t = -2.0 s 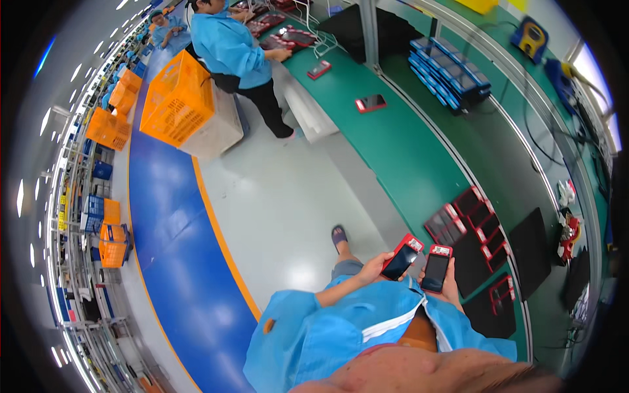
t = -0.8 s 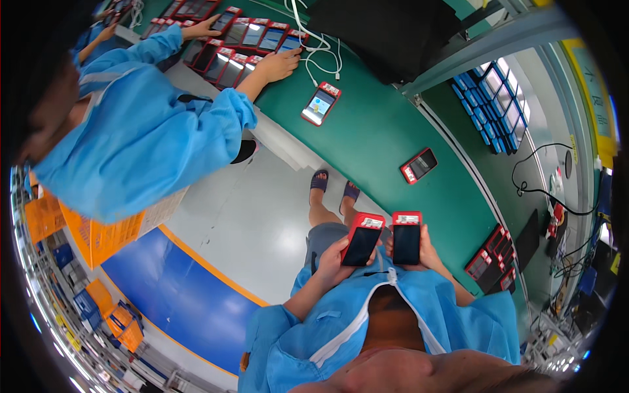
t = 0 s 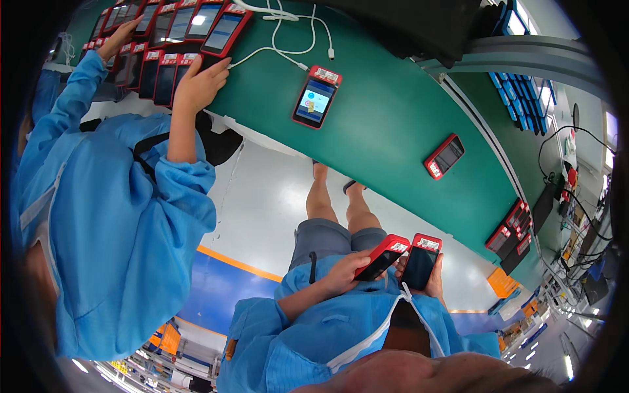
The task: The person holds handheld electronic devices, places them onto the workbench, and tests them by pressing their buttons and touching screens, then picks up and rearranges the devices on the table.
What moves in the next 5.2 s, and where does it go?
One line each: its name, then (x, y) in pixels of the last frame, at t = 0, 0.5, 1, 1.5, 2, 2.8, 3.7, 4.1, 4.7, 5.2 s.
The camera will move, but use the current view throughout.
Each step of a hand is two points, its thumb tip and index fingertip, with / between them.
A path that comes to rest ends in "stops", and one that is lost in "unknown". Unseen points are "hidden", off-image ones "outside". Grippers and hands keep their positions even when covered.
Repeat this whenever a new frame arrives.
red handheld touchscreen device: (383, 258) (381, 256) (383, 255) (388, 253) (389, 249) (420, 284) (477, 280) (504, 260) (503, 247) (491, 254)
red handheld touchscreen device: (421, 262) (419, 263) (421, 263) (423, 264) (425, 268) (431, 293) (462, 298) (496, 281) (518, 248) (509, 251)
left hand: (369, 256)/(389, 254) (368, 255)/(389, 251) (369, 253)/(389, 253) (375, 252)/(394, 253) (378, 245)/(398, 248) (419, 276)/(430, 279) (482, 273)/(477, 282) (508, 254)/(505, 261) (501, 246)/(507, 242) (487, 255)/(495, 249)
right hand: (447, 251)/(411, 251) (445, 253)/(408, 250) (446, 254)/(409, 251) (448, 256)/(413, 248) (450, 262)/(417, 250) (448, 291)/(436, 281) (464, 305)/(469, 290) (499, 287)/(502, 273) (528, 244)/(518, 241) (520, 244)/(506, 247)

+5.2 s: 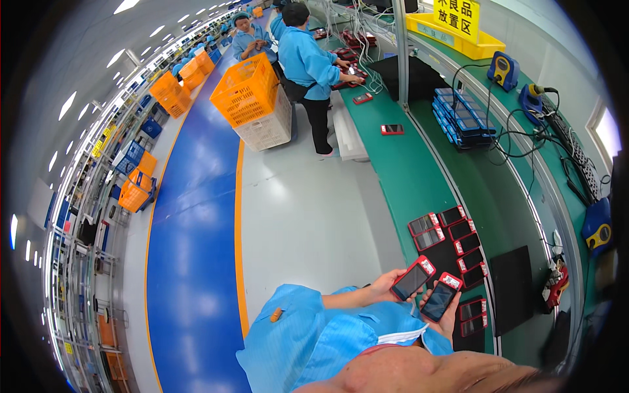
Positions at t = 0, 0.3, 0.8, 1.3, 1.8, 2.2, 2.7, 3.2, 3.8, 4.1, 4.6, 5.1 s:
red handheld touchscreen device: (413, 279) (385, 265) (329, 251) (317, 249) (295, 221) (269, 165) (232, 109) (239, 97) (290, 129) (324, 166) (342, 172) (340, 165)
red handheld touchscreen device: (441, 298) (414, 285) (360, 267) (345, 265) (335, 236) (307, 163) (256, 102) (253, 116) (265, 145) (307, 192) (344, 191) (342, 177)
left hand: (405, 269)/(420, 275) (383, 259)/(399, 264) (337, 249)/(354, 252) (327, 248)/(343, 251) (308, 223)/(325, 224) (278, 178)/(292, 173) (229, 128)/(245, 120) (254, 103)/(260, 110) (306, 133)/(303, 143) (341, 172)/(338, 185) (352, 176)/(353, 191) (339, 166)/(343, 165)
right hand: (460, 290)/(437, 282) (441, 278)/(414, 271) (395, 258)/(368, 256) (384, 259)/(357, 256) (375, 235)/(349, 231) (339, 161)/(319, 167) (278, 102)/(262, 111) (272, 131)/(271, 126) (266, 160)/(279, 157) (312, 212)/(323, 207) (356, 210)/(355, 203) (348, 191)/(354, 195)

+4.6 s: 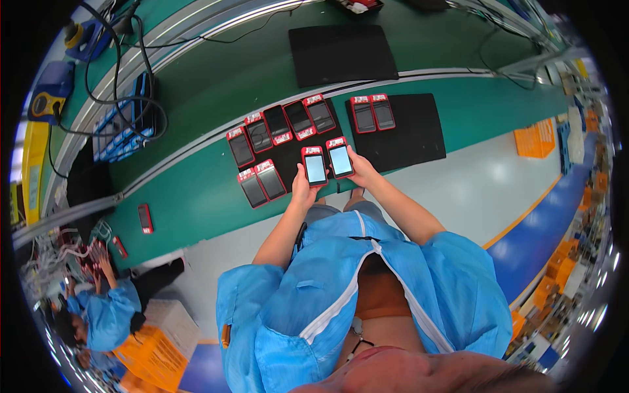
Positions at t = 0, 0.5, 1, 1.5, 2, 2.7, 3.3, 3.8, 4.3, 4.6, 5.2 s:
red handheld touchscreen device: (253, 188) (253, 188) (250, 187) (243, 228) (289, 281) (252, 367) (189, 359) (142, 334) (128, 320) (125, 336) (174, 349)
red handheld touchscreen device: (270, 180) (270, 180) (265, 180) (294, 192) (293, 230) (232, 353) (161, 337) (129, 315) (119, 323) (126, 342) (195, 363)
left hand: (298, 163)/(316, 160) (289, 184)/(282, 181) (259, 187)/(241, 189) (236, 229)/(241, 214) (283, 290)/(284, 269) (254, 372)/(243, 361) (191, 364)/(183, 351) (144, 339)/(139, 326) (126, 322)/(126, 316) (122, 335)/(123, 332) (166, 345)/(176, 346)
right hand: (348, 146)/(334, 152) (333, 157)/(333, 151) (265, 187)/(279, 169) (302, 175)/(287, 185) (290, 199)/(281, 230) (218, 333)/(229, 348) (153, 319)/(161, 330) (124, 296)/(134, 311) (118, 311)/(120, 315) (127, 331)/(123, 331) (209, 355)/(191, 350)

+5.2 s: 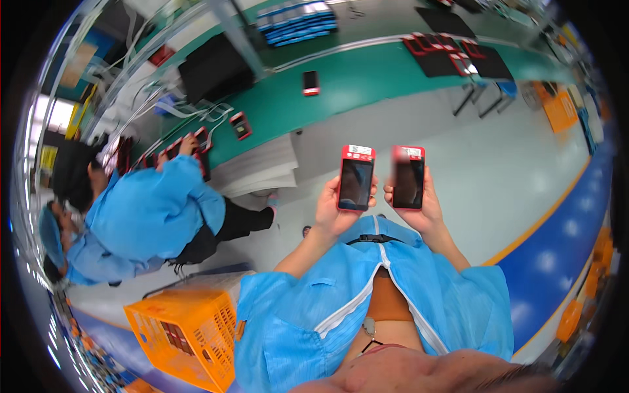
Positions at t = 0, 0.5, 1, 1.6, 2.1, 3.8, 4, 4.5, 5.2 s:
red handheld touchscreen device: (356, 179) (444, 150) (472, 78) (434, 53) (400, 94) (299, 96) (294, 101) (227, 174) (114, 253)
red handheld touchscreen device: (408, 178) (476, 164) (510, 109) (475, 52) outside (379, 60) (372, 61) (323, 72) (246, 183)
left hand: (338, 176)/(366, 167) (432, 141)/(453, 144) (470, 80)/(469, 71) (429, 53)/(431, 48) (395, 101)/(393, 87) (303, 107)/(291, 93) (298, 111)/(286, 98) (217, 192)/(222, 164) (107, 261)/(114, 242)
right hand: (428, 165)/(396, 165) (489, 160)/(472, 152) (521, 108)/(503, 99) (479, 44)/(465, 45) outside (384, 44)/(366, 59) (375, 45)/(359, 60) (322, 53)/(309, 74) (247, 161)/(234, 181)

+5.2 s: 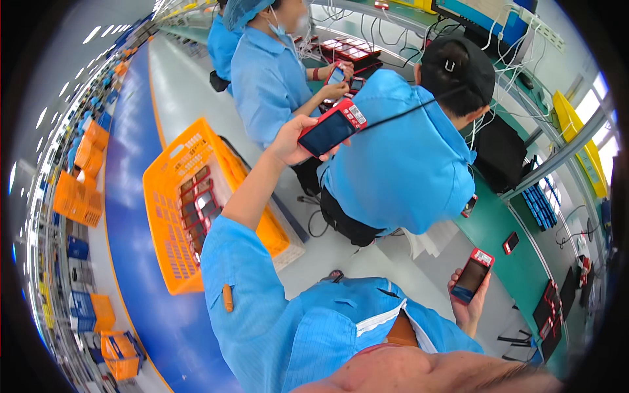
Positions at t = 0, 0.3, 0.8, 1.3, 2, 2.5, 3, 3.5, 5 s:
red handheld touchscreen device: (332, 129) (333, 120) (332, 125) (322, 116) (409, 250) (477, 337) (493, 348) (526, 351) (544, 324)
red handheld touchscreen device: (472, 276) (463, 292) (458, 297) (453, 295) (468, 292) (480, 370) (467, 390) (508, 387) (553, 326)
left hand: (315, 117)/(345, 123) (319, 107)/(348, 113) (319, 111)/(345, 123) (302, 91)/(334, 113) (396, 230)/(423, 249) (478, 327)/(483, 340) (497, 341)/(494, 352) (529, 345)/(527, 354) (542, 322)/(546, 320)
right hand: (490, 272)/(469, 263) (483, 289)/(461, 279) (479, 296)/(458, 285) (473, 295)/(452, 283) (487, 296)/(470, 278) (486, 374)/(487, 361) outside/(473, 386) outside/(513, 382) (558, 321)/(553, 322)

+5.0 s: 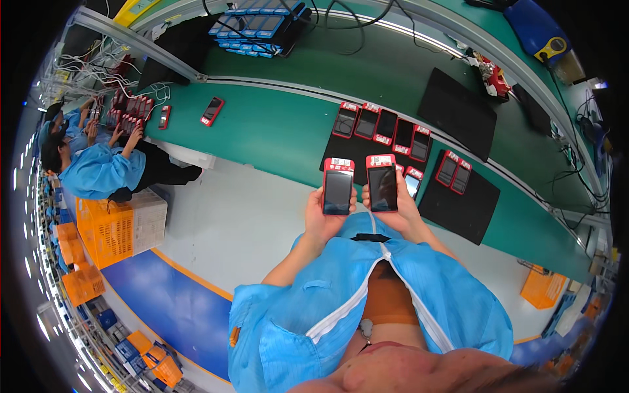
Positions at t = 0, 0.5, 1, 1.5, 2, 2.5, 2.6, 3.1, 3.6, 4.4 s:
red handheld touchscreen device: (338, 187) (358, 187) stops
red handheld touchscreen device: (382, 184) (396, 187) stops
left hand: (319, 186)/(343, 178) (342, 187)/(364, 181) stops
right hand: (398, 168)/(371, 177) (409, 171)/(383, 181) (410, 177)/(384, 185) (412, 181)/(386, 185) (411, 181)/(386, 184) (411, 181)/(386, 185) (410, 181)/(386, 184) (411, 178)/(385, 182) stops

